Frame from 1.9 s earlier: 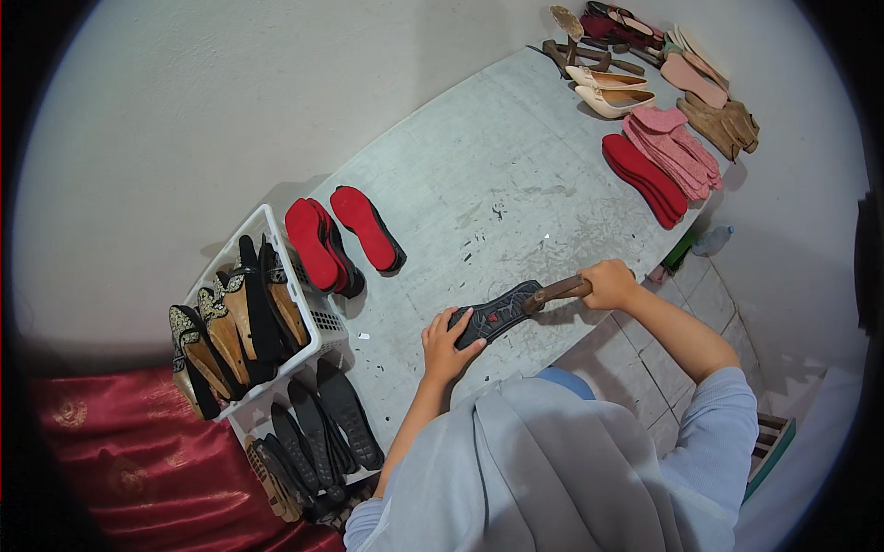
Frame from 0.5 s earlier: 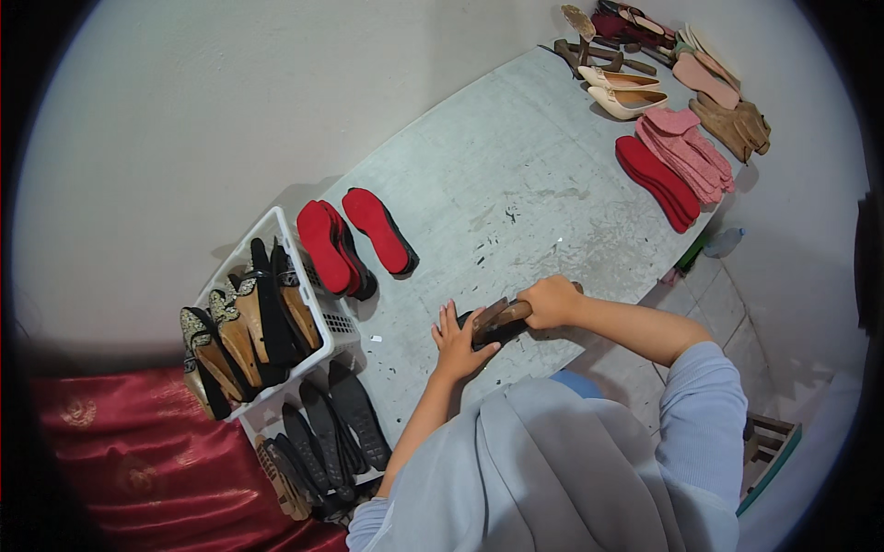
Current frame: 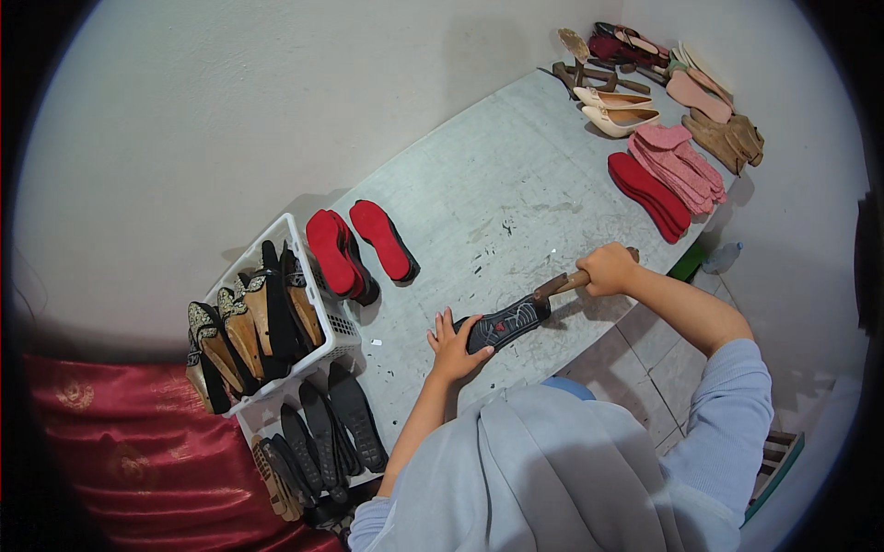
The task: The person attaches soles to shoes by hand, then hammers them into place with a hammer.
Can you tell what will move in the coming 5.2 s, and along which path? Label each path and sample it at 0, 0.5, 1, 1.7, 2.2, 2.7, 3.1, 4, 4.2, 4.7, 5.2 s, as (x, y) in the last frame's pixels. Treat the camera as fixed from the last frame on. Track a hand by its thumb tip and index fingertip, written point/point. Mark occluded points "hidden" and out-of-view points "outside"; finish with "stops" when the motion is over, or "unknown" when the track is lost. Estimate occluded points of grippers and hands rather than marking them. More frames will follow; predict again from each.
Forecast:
wooden-handled hammer: (569, 282) (588, 263) (581, 283) (589, 287) stops
black sole with red lining: (503, 324) (503, 324) (492, 327) (473, 319) (475, 331) (478, 332) (466, 324) (390, 251) (384, 252) (383, 244) (377, 238)
left hand: (493, 352)/(478, 318) (490, 352)/(473, 315) (463, 349)/(443, 328) (438, 336)/(433, 327) (441, 352)/(438, 339) (442, 335)/(425, 334) (428, 321)/(414, 315) (363, 222)/(372, 211) (362, 222)/(363, 211) (363, 205)/(352, 192) (403, 387)/(390, 381)
right hand: (593, 286)/(590, 276) (607, 267)/(610, 261) (595, 300)/(595, 281) (516, 329)/(510, 314) (515, 331)/(513, 317) (515, 334)/(519, 313) (507, 338)/(513, 317) (401, 268)/(414, 265) (394, 271)/(407, 267) (405, 276)/(412, 247) (458, 329)/(454, 309)

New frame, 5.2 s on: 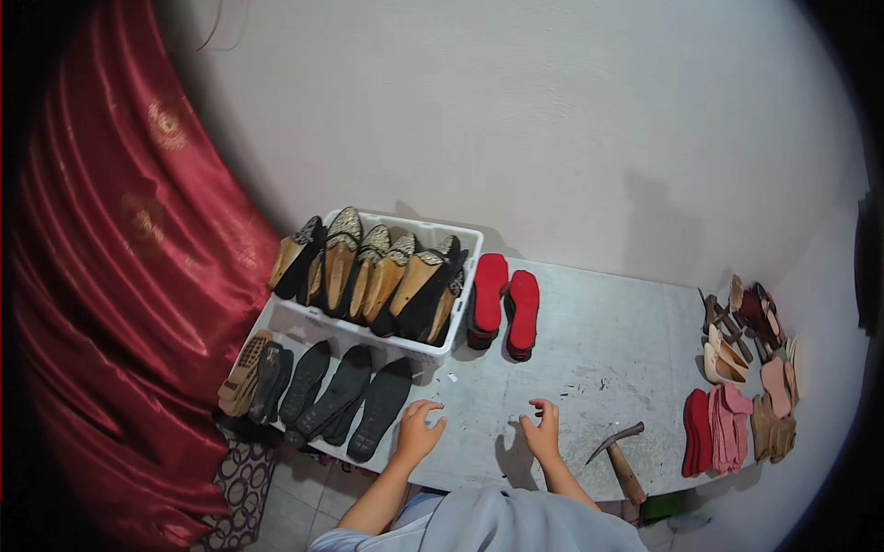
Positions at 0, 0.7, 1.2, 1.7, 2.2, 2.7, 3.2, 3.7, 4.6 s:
pointed black rubber sole: (381, 408) (384, 396) (423, 418) (539, 429) (542, 416) (537, 416) (544, 423) (529, 442) (547, 381)
red insole: (698, 432) (698, 432) (698, 432) (698, 432) (695, 421) (701, 425) (639, 412) (555, 416) (543, 419)
left hand: (445, 422)/(441, 410) (390, 436)/(379, 401) (422, 438)/(413, 386) (526, 451)/(515, 405) (532, 447)/(523, 415) (530, 445)/(521, 417) (544, 426)/(535, 403) (507, 442)/(501, 417) (499, 454)/(508, 432)
right hand: (522, 420)/(531, 405) (477, 446)/(486, 435) (518, 491)/(530, 485) (633, 474)/(647, 467) (683, 452)/(704, 444) (681, 452)/(700, 446) (622, 458)/(646, 437) (538, 449)/(562, 440) (521, 451)/(546, 443)

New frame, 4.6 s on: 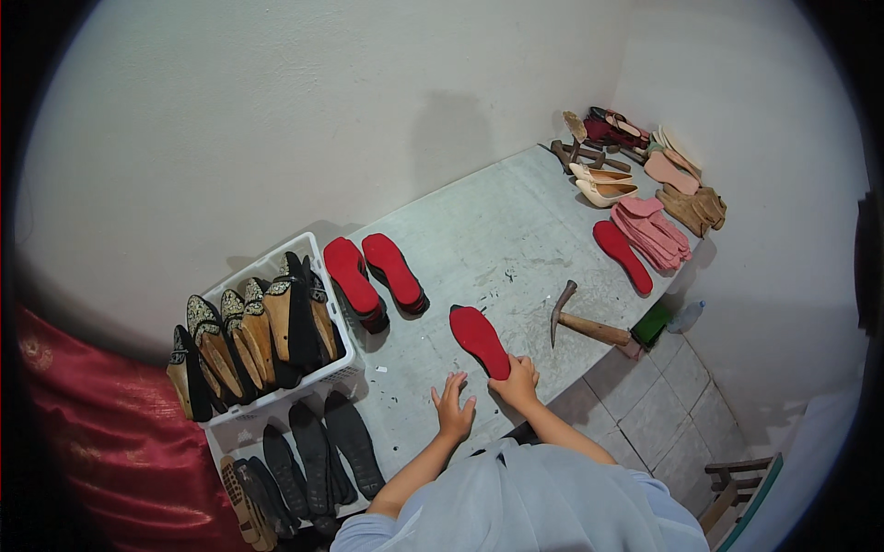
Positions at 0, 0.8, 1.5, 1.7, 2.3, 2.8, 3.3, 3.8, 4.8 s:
pointed black rubber sole: (459, 312) (464, 344) (405, 337) (393, 336) (499, 383) (464, 346) (469, 343) (484, 344) (491, 367)
red insole: (482, 344) (482, 338) (451, 364) (442, 369) (456, 381) (445, 367) (450, 361) (478, 364) hidden
left hand: (475, 400)/(464, 377) (462, 365)/(468, 368) (382, 330)/(423, 315) (368, 335)/(409, 318) (385, 330)/(407, 322) (351, 333)/(369, 321) (358, 331)/(373, 314) (420, 360)/(422, 352) (487, 375)/(486, 357)
right hand: (490, 382)/(504, 359) (486, 379)/(505, 360) (490, 405)/(488, 354) (483, 409)/(480, 357) (491, 406)/(486, 367) (531, 382)/(504, 373) (532, 376)/(512, 366) (542, 365)/(537, 353) (532, 362)/(533, 339)

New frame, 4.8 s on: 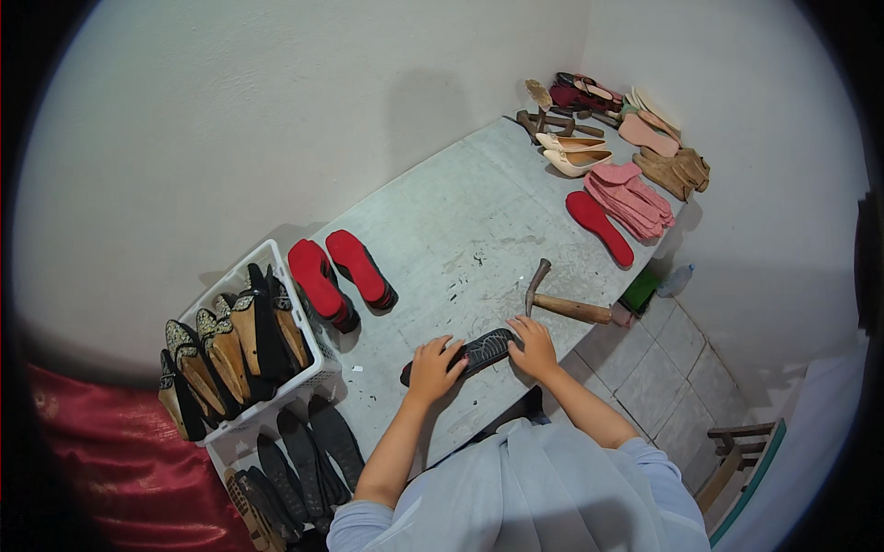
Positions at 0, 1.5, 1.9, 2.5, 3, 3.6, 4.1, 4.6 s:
wooden-handled hammer: (561, 306) (561, 306) (561, 306) (550, 305) (536, 324) (522, 305) (536, 319) (518, 346)
pointed black rubber sole: (467, 356) (471, 340) stops
left hand: (463, 365)/(461, 346) (480, 360)/(467, 328) (481, 357)/(471, 330) (484, 351)/(484, 334) (490, 352)/(484, 335) (490, 351)/(485, 334) (492, 350)/(488, 332) (491, 345)/(490, 328)
right hand: (511, 347)/(509, 323) (511, 341)/(499, 311) (512, 344)/(499, 315) (553, 321)/(559, 305) (533, 339)/(548, 337) (519, 322)/(534, 324) (530, 331)/(542, 335) (519, 364)/(531, 350)

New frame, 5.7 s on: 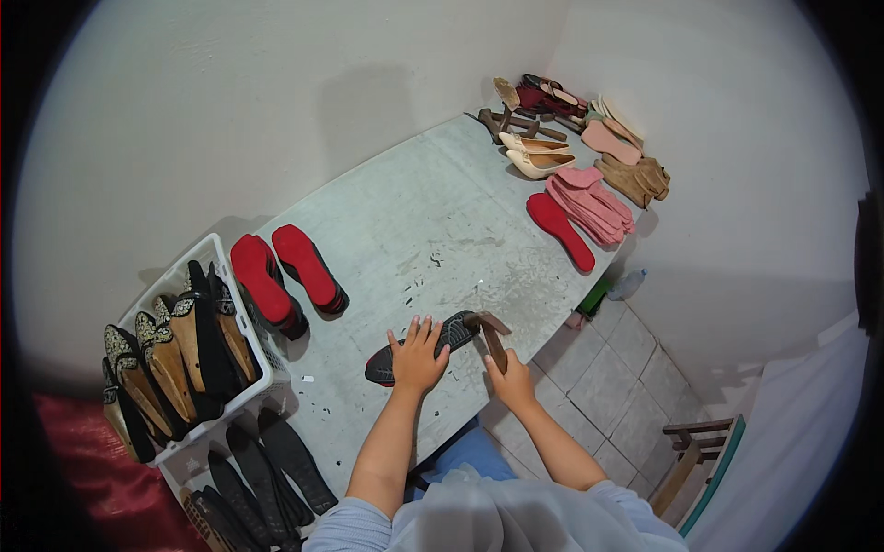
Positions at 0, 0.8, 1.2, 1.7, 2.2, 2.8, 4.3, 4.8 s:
wooden-handled hammer: (495, 344) (489, 329) (496, 338) (482, 344) (469, 343) (465, 340) (489, 337) (500, 335)
left hand: (447, 350)/(438, 324) (450, 356)/(424, 334) (451, 362)/(439, 336) (444, 368)/(446, 351) (445, 369)/(447, 355) (443, 370)/(448, 353) (450, 359)/(454, 338) (448, 359)/(453, 339)
right hand: (491, 359)/(502, 360) (491, 347)/(502, 349) (493, 352)/(504, 354) (482, 363)/(495, 363) (469, 361)/(484, 361) (470, 369)/(472, 343) (492, 360)/(499, 344) (496, 361)/(506, 355)

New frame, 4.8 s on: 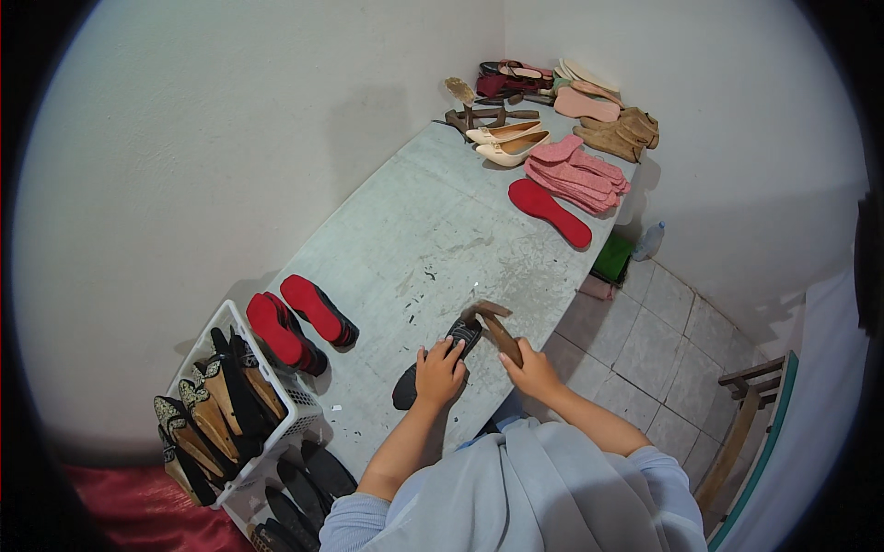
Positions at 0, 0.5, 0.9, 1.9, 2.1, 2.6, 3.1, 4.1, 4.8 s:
wooden-handled hammer: (499, 333) (495, 347) (495, 345) (482, 367) (471, 360) (474, 352) (496, 330) (485, 364) (470, 364)
left hand: (460, 364)/(461, 344) (460, 364)/(459, 344) (449, 377)/(433, 354) (452, 377)/(431, 352) (452, 377)/(430, 353) (454, 378)/(432, 355) (454, 377)/(432, 355) (441, 391)/(411, 369) (444, 392)/(412, 369)
right hand: (500, 359)/(512, 350) (503, 372)/(514, 364) (501, 372)/(512, 366) (491, 389)/(502, 380) (482, 384)/(494, 375) (482, 373)/(496, 364) (500, 352)/(515, 343) (498, 386)/(508, 375) (480, 387)/(493, 374)

